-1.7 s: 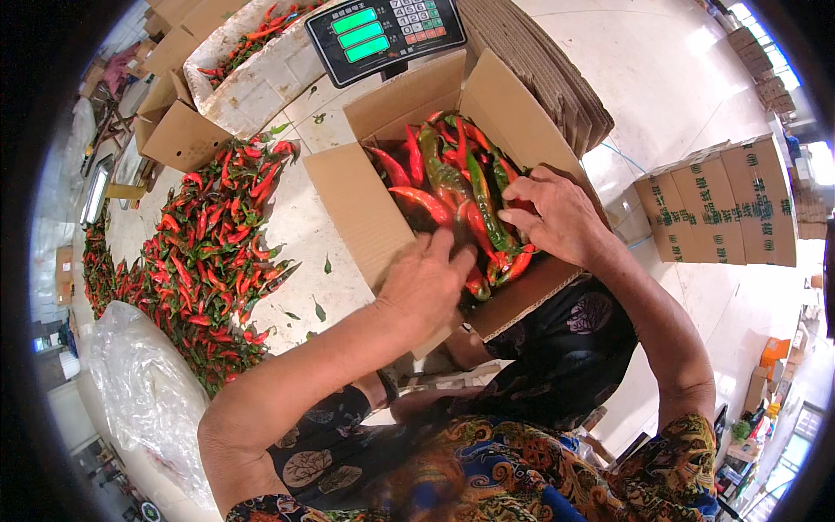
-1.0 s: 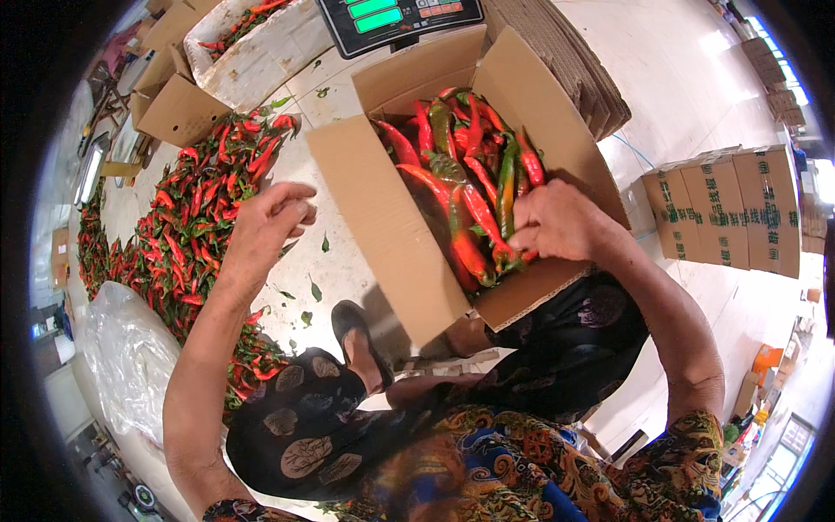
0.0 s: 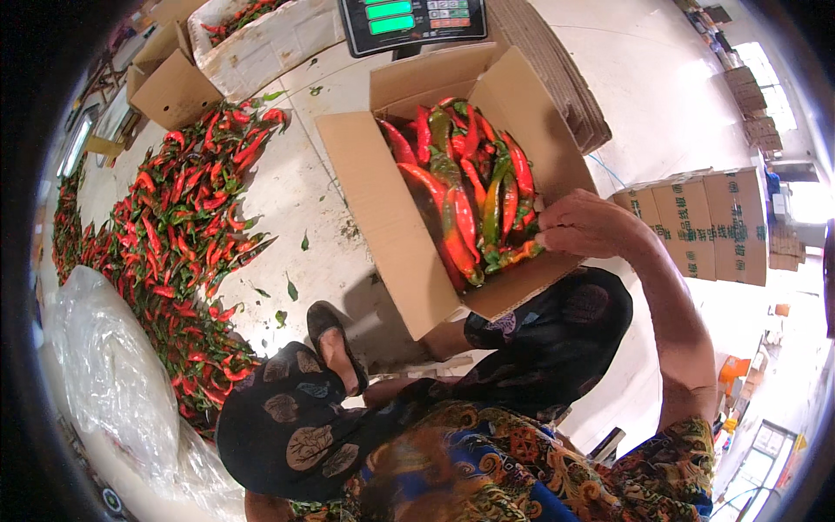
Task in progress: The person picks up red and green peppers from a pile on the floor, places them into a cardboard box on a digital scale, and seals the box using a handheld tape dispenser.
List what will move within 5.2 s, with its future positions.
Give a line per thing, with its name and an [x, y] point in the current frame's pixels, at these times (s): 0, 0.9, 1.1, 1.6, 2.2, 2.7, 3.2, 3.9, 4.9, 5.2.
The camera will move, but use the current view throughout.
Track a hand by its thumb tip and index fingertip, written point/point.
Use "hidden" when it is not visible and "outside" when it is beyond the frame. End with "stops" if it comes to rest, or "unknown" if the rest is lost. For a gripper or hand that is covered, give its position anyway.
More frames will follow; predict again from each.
curved orange-green pepper: [518, 253] [501, 274] [512, 271] [474, 276] [459, 258] [457, 254] [466, 262] [439, 195] hidden hidden
left hand: [290, 356]/[293, 355] [279, 354]/[283, 354] [235, 343]/[251, 336] [415, 303]/[428, 257] [417, 280]/[420, 254] [426, 273]/[420, 234] [438, 280]/[433, 237] [416, 230]/[402, 205] [375, 209]/[372, 203] [362, 200]/[361, 192]
right hand: [539, 238]/[551, 231] [518, 262]/[514, 257] [530, 243]/[537, 256] [493, 238]/[491, 249] [501, 258]/[483, 225] [506, 275]/[500, 257] [518, 250]/[522, 234] [538, 196]/[515, 199] [539, 213]/[541, 214] [533, 202]/[532, 197]

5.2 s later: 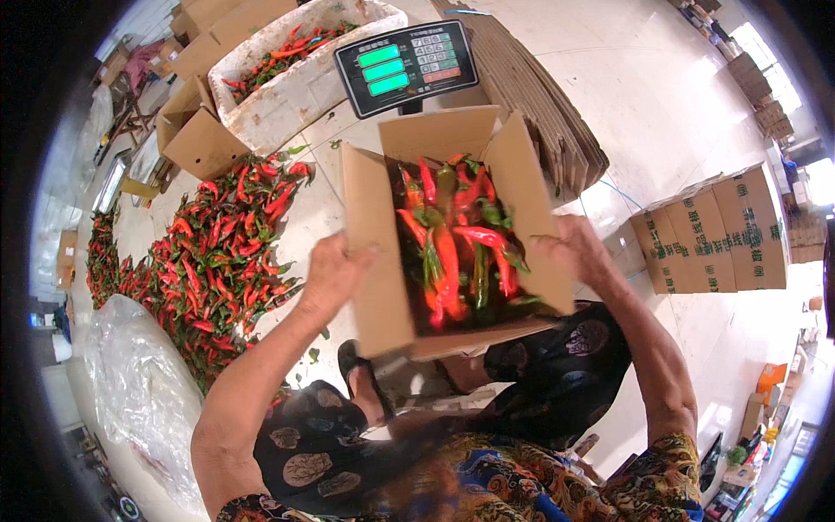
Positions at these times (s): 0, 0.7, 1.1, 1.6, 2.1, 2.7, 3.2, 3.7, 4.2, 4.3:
red pepper with green shoulder: hidden hidden hidden hidden hidden hidden [499, 252] [508, 173] [509, 269] [512, 269]
left hand: [375, 254]/[375, 246] [369, 242]/[374, 247] [429, 225]/[437, 183] [435, 171]/[443, 154] [454, 210]/[472, 201] [443, 169]/[456, 153] [472, 254]/[494, 236] [498, 184]/[493, 174] [505, 250]/[485, 255] [502, 253]/[482, 253]
right hand: [533, 242]/[533, 237] [536, 228]/[541, 226] [543, 232]/[549, 215] [543, 261]/[542, 224] [458, 412]/[447, 387] [460, 388]/[436, 372] [457, 401]/[438, 382] [477, 431]/[444, 418] [468, 394]/[443, 384] [467, 407]/[437, 391]

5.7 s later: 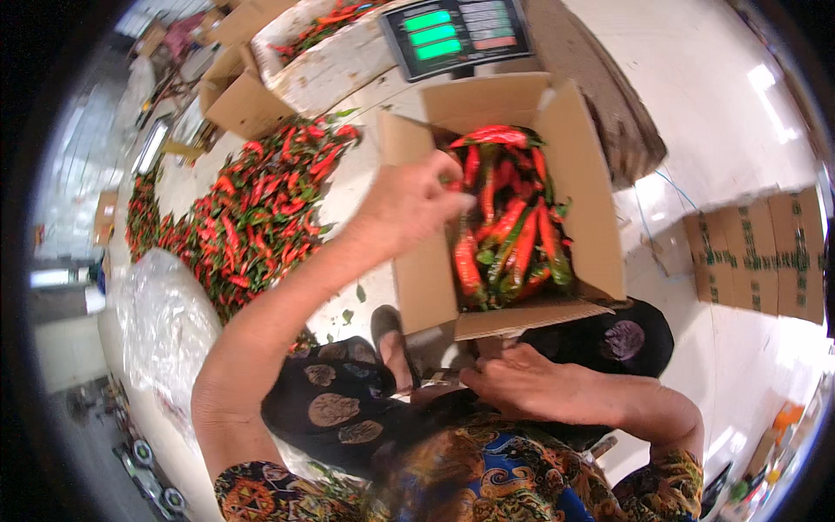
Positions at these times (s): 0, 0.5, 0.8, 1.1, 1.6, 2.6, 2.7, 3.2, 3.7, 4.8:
small green pepper: hidden hidden hidden hidden [314, 190] [308, 282] [308, 282] [304, 259] [301, 230] hidden
bunch of red peppers: hidden hidden hidden hidden hidden hidden [325, 311] [411, 295] [422, 307] [413, 293]
left hand: [467, 202]/[452, 187] [334, 315]/[329, 306] [297, 253]/[283, 230] [299, 206]/[291, 179] [319, 211]/[309, 171] [306, 303]/[309, 297] [327, 308]/[333, 304] [323, 284]/[305, 273] [296, 228]/[297, 223] [363, 264]/[351, 255]
right hand: [504, 389]/[479, 375] [440, 387]/[426, 366] [423, 357]/[418, 340] [434, 354]/[435, 342] [430, 345]/[432, 335] [421, 334]/[425, 324] [410, 325]/[413, 322] [399, 287]/[399, 289] [409, 312]/[410, 314] [406, 291]/[407, 291]

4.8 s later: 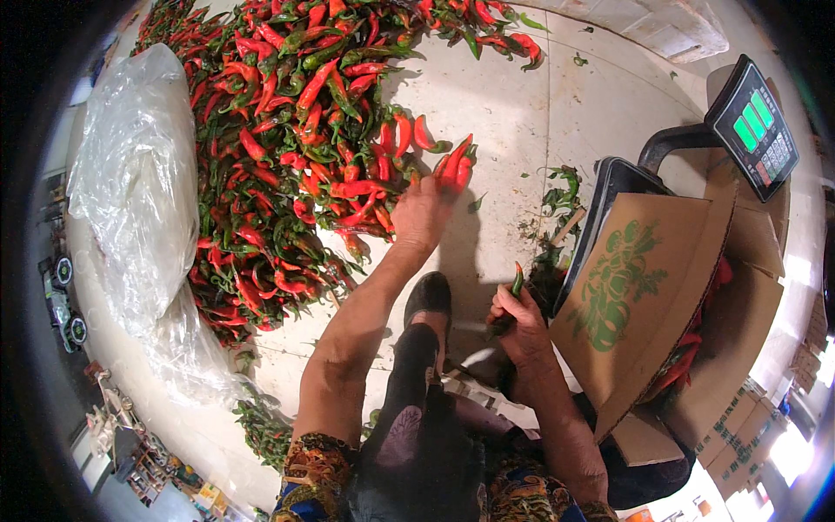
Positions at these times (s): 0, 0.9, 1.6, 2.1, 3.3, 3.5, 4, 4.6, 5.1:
bunch of red peppers: [510, 298] [497, 292] [502, 293] [489, 299] [496, 285] [502, 281] [516, 331] [719, 362] [722, 357]
short red pepper: [424, 134] [424, 134] [424, 134] [411, 123] [424, 276] outside hidden hidden hidden
left hand: [442, 205]/[432, 182] [481, 276]/[487, 265] [492, 285]/[502, 269] [424, 131]/[394, 119] [438, 242]/[439, 246] outside/[548, 2] [504, 363]/[504, 314] [537, 457]/[570, 403] [385, 277]/[388, 272]
right hand: [503, 290]/[502, 290] [500, 284]/[491, 274] [503, 279]/[497, 267] [487, 292]/[485, 285] [520, 271]/[503, 263] [522, 270]/[498, 255] [513, 340]/[516, 300] [756, 377]/[754, 328] [560, 511]/[566, 492]

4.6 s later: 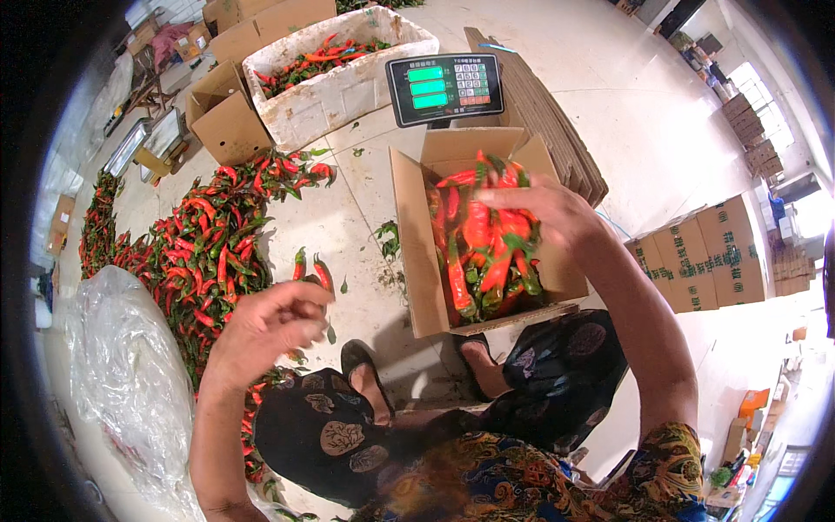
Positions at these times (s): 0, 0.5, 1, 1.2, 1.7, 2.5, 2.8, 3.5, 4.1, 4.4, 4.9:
bunch of red peppers: [493, 224] [447, 219] hidden hidden hidden hidden hidden hidden hidden hidden hidden
handful of red peppers: hidden hidden hidden hidden hidden hidden hidden hidden hidden [390, 255] [304, 277]
left hand: [318, 329]/[325, 301] [322, 363]/[325, 361] [302, 285]/[302, 276] [306, 278]/[303, 272] [327, 288]/[320, 276] [340, 295]/[345, 289] [354, 313]/[365, 302] [309, 313]/[300, 307] [364, 288]/[363, 275] [385, 269]/[389, 258] [310, 281]/[297, 282]
right hand: [492, 196]/[482, 182] [437, 400]/[429, 382] [397, 345]/[397, 349] [395, 346]/[397, 351] [390, 329]/[387, 331] [399, 321]/[397, 318] [391, 314]/[384, 309] [388, 326]/[386, 321] [391, 335]/[392, 336] stops

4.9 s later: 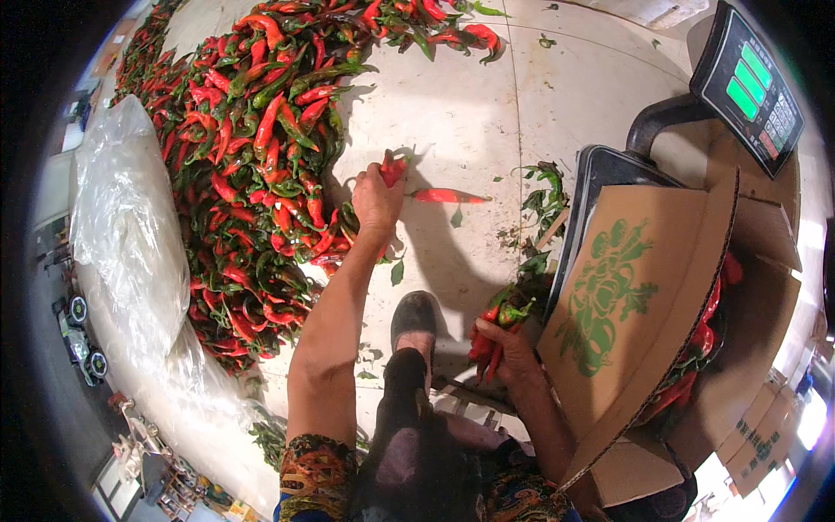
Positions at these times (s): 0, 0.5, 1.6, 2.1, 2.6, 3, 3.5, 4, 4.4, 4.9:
bunch of red and green peppers: [496, 333] [501, 331] outside [749, 459] [729, 431] [718, 439] [670, 409] [706, 415] stops
handful of red peppers: [390, 171] [450, 189] [546, 494] [768, 426] [714, 325] stops
red pepper with green tip: hidden hidden [542, 509] [752, 451] [723, 419] [701, 395] [635, 396] stops
slender curved red pepper: hidden hidden hidden hidden hidden hidden [728, 299] [734, 272] [715, 246] [718, 249]
left hand: [396, 177]/[378, 171] [458, 209]/[447, 192] outside/[562, 427] [751, 446]/[764, 409] [685, 403]/[683, 361] [686, 450]/[676, 401] [701, 353]/[706, 309] [710, 289]/[712, 253] [704, 221]/[722, 218] [707, 238]/[718, 224]
right hand: [482, 322]/[480, 321] [488, 320]/[485, 316] outside/[548, 481] [771, 452]/[772, 418] [748, 413]/[743, 381] [728, 414]/[727, 388] [636, 411]/[647, 389] [632, 444]/[640, 424] [633, 458]/[641, 440] [635, 471]/[640, 451]

